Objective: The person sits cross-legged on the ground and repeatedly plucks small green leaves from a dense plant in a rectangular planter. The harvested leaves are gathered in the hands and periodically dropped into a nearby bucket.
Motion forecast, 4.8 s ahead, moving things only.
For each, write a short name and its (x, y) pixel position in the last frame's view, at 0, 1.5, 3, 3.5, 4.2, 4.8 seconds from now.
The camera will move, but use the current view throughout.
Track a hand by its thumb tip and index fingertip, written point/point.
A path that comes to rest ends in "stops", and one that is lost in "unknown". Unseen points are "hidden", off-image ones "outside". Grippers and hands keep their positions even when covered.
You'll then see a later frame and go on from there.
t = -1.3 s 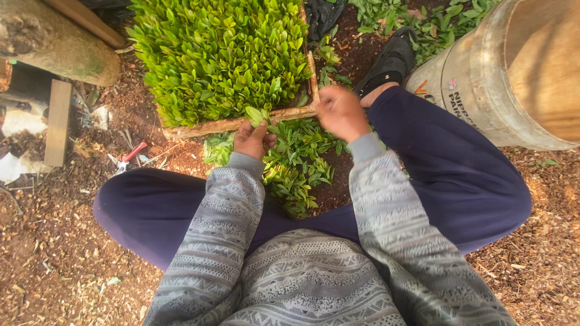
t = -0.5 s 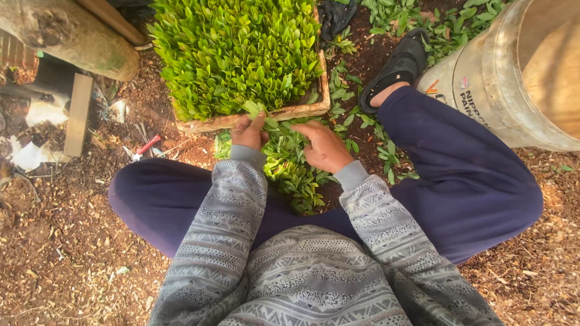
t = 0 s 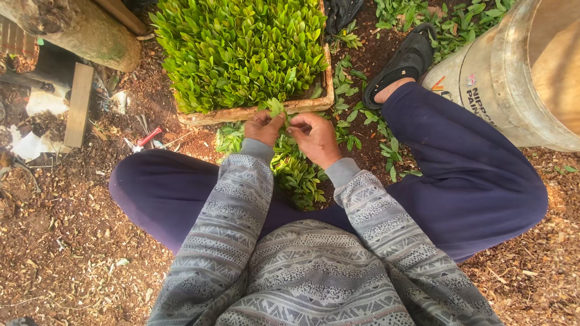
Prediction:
bunch of green leafy cuttings: (272, 108) (237, 97) (260, 115) (237, 107) (296, 119) (269, 106)
left hand: (282, 113)/(278, 118) (247, 98)/(243, 102) (271, 115)/(269, 116) (246, 106)/(242, 108) (301, 125)/(290, 129) (278, 107)/(274, 110)
right hand: (289, 130)/(292, 123) (303, 135)/(303, 130) (287, 122)/(285, 114) (349, 120)/(357, 118) (318, 128)/(318, 126) (312, 137)/(305, 119)

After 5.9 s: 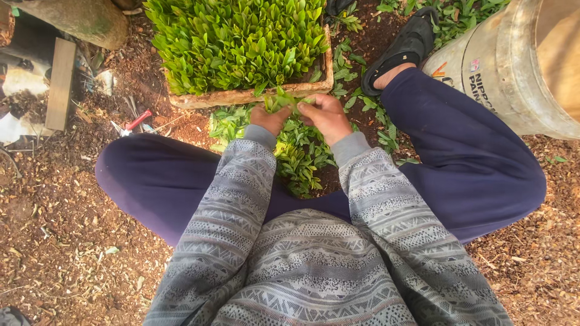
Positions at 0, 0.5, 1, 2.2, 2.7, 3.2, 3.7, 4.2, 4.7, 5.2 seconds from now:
bunch of green leafy cuttings: (278, 101) (267, 96) (277, 97) (279, 104) (281, 106) (240, 89) (256, 94) (294, 117) (269, 99) (280, 106)
left hand: (288, 109)/(286, 105) (282, 92)/(283, 101) (293, 93)/(288, 91) (294, 102)/(290, 94) (295, 107)/(292, 101) (257, 89)/(247, 94) (265, 94)/(262, 89) (305, 130)/(298, 126) (284, 101)/(278, 100) (293, 108)/(291, 104)
right hand: (299, 108)/(298, 106) (303, 113)/(301, 103) (308, 108)/(312, 106) (317, 111)/(318, 110) (300, 118)/(300, 106) (319, 130)/(326, 139) (346, 148)/(358, 144) (320, 132)/(322, 128) (331, 126)/(324, 115) (305, 124)/(304, 128)

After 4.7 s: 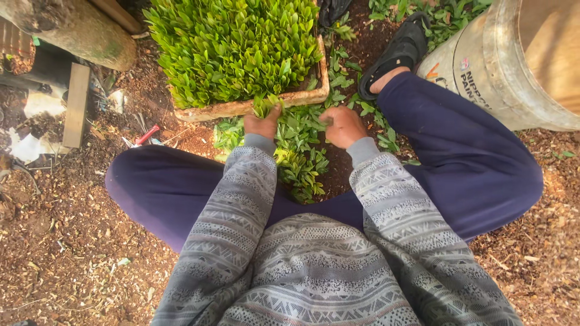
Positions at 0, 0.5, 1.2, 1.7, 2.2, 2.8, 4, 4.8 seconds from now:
bunch of green leafy cuttings: (266, 106) (277, 111) (241, 95) (242, 99) (246, 104) (283, 116) (274, 123) (270, 106)
left hand: (280, 106)/(275, 106) (290, 113)/(287, 109) (251, 91)/(245, 94) (253, 95)/(252, 95) (262, 106)/(255, 99) (294, 127)/(287, 121) (283, 134)/(270, 130) (285, 112)/(279, 112)
right hand: (328, 128)/(320, 118) (301, 127)/(301, 132) (329, 128)/(330, 118) (298, 136)/(298, 136) (302, 152)/(303, 152) (307, 125)/(305, 122) (297, 127)/(290, 125) (295, 120)/(296, 117)

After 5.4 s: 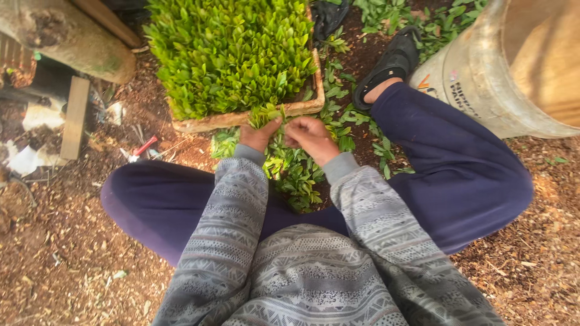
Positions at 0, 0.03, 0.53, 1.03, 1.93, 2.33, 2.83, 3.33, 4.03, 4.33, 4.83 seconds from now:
bunch of green leafy cuttings: (264, 116) (265, 117) (256, 112) (261, 116) (274, 113) (245, 104) (261, 122) (280, 133) (277, 119) (283, 119) (228, 103)
left hand: (278, 118)/(274, 119) (280, 120)/(276, 120) (268, 112)/(263, 114) (277, 119)/(274, 119) (291, 116)/(287, 113) (261, 101)/(254, 101) (276, 128)/(275, 129) (292, 143)/(275, 143) (286, 129)/(282, 119) (292, 125)/(287, 116) (235, 98)/(231, 99)
right hand: (289, 128)/(287, 129) (288, 128)/(286, 130) (302, 138)/(298, 119) (292, 123)/(290, 122) (297, 123)/(298, 128) (309, 169)/(305, 166) (306, 142)/(306, 140) (307, 134)/(307, 132) (307, 125)/(307, 125) (304, 130)/(302, 130) (350, 103)/(352, 105)

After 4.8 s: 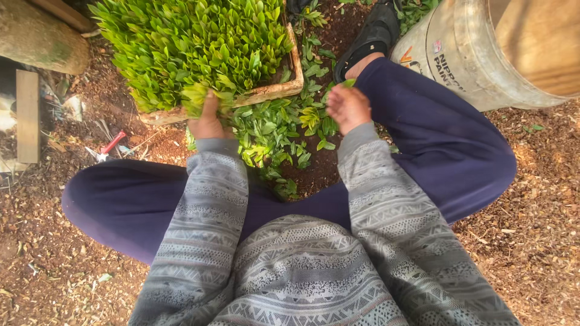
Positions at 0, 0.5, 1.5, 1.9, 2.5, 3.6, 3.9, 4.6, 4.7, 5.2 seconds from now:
bunch of green leafy cuttings: (205, 98) (212, 96) (162, 106) (200, 75) hidden (303, 87) (292, 95) (263, 105) (254, 106) (253, 106)
white Nippon Paint bucket: (485, 52) (485, 52) (485, 52) (485, 52) (500, 80) (566, 101) (495, 54) stops
left hand: (213, 92)/(209, 93) (220, 88)/(218, 90) (166, 95)/(168, 83) (205, 70)/(207, 60) (247, 72)/(249, 67) (311, 98)/(313, 91) (300, 99)/(295, 95) (279, 104)/(274, 98) (272, 105)/(267, 101) (271, 104)/(267, 101)
right hand: (336, 89)/(338, 90) (325, 99)/(325, 92) (341, 123)/(338, 98) (556, 139)/(571, 119) (545, 57)/(545, 56) outside (333, 102)/(331, 89) (307, 95)/(305, 88) (318, 75)/(317, 67) (304, 66)/(305, 58)

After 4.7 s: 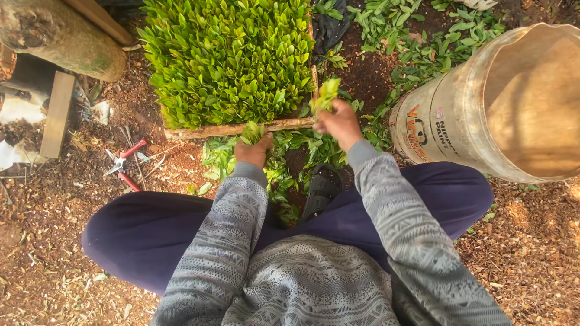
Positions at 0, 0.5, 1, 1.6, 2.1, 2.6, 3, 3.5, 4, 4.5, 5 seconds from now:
bunch of green leafy cuttings: (253, 133) (252, 133) (255, 128) (257, 128) (264, 131) (258, 141) (257, 143) (253, 143) (261, 144) (264, 144) (274, 143)
left hand: (271, 135)/(266, 130) (269, 134)/(266, 130) (273, 129)/(269, 124) (273, 127)/(269, 125) (274, 128)/(273, 128) (274, 141)/(274, 141) (274, 140)/(275, 139) (271, 138)/(270, 136) (254, 128)/(262, 126) (255, 130)/(262, 128) (268, 127)/(269, 126)
right hand: (317, 115)/(317, 106) (305, 102)/(308, 94) (306, 107)/(307, 101) (305, 104)/(306, 97) (287, 139)/(287, 131) (297, 118)/(299, 119) (288, 118)/(292, 117) (289, 123)/(296, 121) (285, 116)/(292, 109) (291, 121)/(294, 119) (279, 151)/(283, 148)

